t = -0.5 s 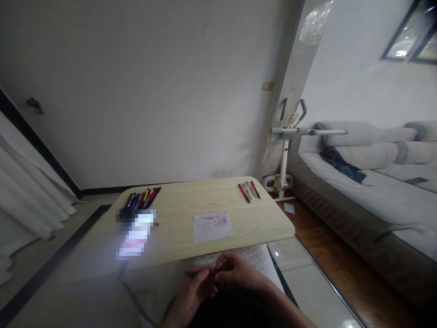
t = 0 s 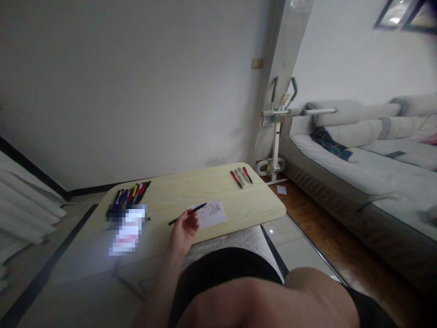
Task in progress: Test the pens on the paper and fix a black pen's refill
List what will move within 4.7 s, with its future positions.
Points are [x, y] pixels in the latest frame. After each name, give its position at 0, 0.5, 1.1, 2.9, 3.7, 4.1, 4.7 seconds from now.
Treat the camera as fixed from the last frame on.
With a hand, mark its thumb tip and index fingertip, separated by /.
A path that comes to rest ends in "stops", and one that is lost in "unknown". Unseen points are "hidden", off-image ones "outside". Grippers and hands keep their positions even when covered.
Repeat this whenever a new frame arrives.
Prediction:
red and black pen: [187, 214] [192, 210] [193, 213] [201, 206] [195, 214] stops
left hand: [189, 214]/[191, 212] [192, 207]/[196, 208] [195, 210]/[199, 211] [175, 219]/[179, 229] [196, 210]/[199, 225] stops

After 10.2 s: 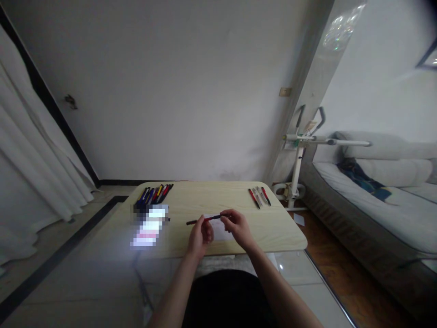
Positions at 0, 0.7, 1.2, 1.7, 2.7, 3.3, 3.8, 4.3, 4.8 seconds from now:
black pen grip section: hidden hidden hidden [232, 211] [231, 222] [231, 225] [233, 224] hidden hidden
right hand: [223, 219]/[222, 216] [224, 216]/[222, 213] [228, 215]/[226, 213] [238, 214]/[238, 211] [234, 229]/[231, 225] [232, 226]/[232, 226] [237, 219]/[236, 225] [226, 222]/[226, 220] [224, 221]/[223, 221]

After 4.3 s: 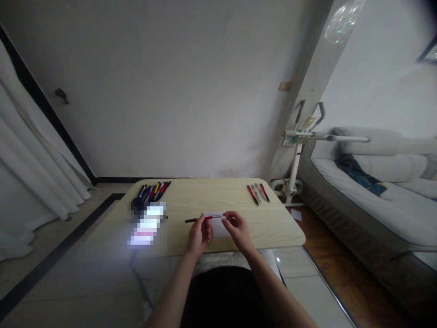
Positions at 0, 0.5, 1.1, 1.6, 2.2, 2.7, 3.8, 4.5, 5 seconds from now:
left hand: [205, 215]/[208, 226] [205, 215]/[209, 224] [205, 215]/[212, 222] [204, 215]/[213, 218] [205, 216]/[213, 218] [207, 217]/[213, 219] [211, 220]/[217, 220] [212, 221]/[216, 222] [200, 216]/[204, 215]
right hand: [224, 220]/[224, 217] [222, 218]/[222, 218] [224, 216]/[225, 217] [225, 218]/[224, 219] [226, 219]/[226, 221] [227, 220]/[226, 222] [227, 221]/[227, 223] [228, 221]/[228, 225] [238, 217]/[238, 218]

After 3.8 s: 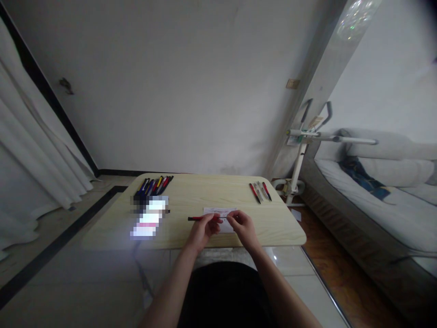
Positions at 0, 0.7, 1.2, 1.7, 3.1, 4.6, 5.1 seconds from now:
left hand: [213, 215]/[219, 216] [214, 216]/[218, 218] [203, 212]/[206, 211] [200, 209]/[204, 215] [206, 212]/[208, 214] [208, 212]/[212, 215] [209, 212]/[212, 215]
right hand: [229, 217]/[229, 220] [230, 218]/[230, 221] [241, 214]/[240, 215] [232, 216]/[230, 216] [233, 216]/[230, 215] [227, 216]/[227, 216] [236, 214]/[236, 215]

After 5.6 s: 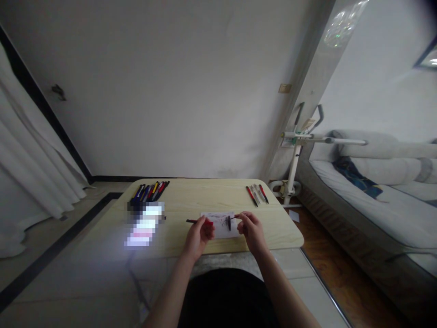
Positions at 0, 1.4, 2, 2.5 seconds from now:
left hand: [206, 218]/[209, 222] [208, 219]/[209, 224] [213, 221]/[214, 227] [217, 221]/[217, 229]
right hand: [242, 215]/[241, 217] [234, 222]/[233, 220] [222, 235]/[220, 232] [223, 235]/[220, 233]

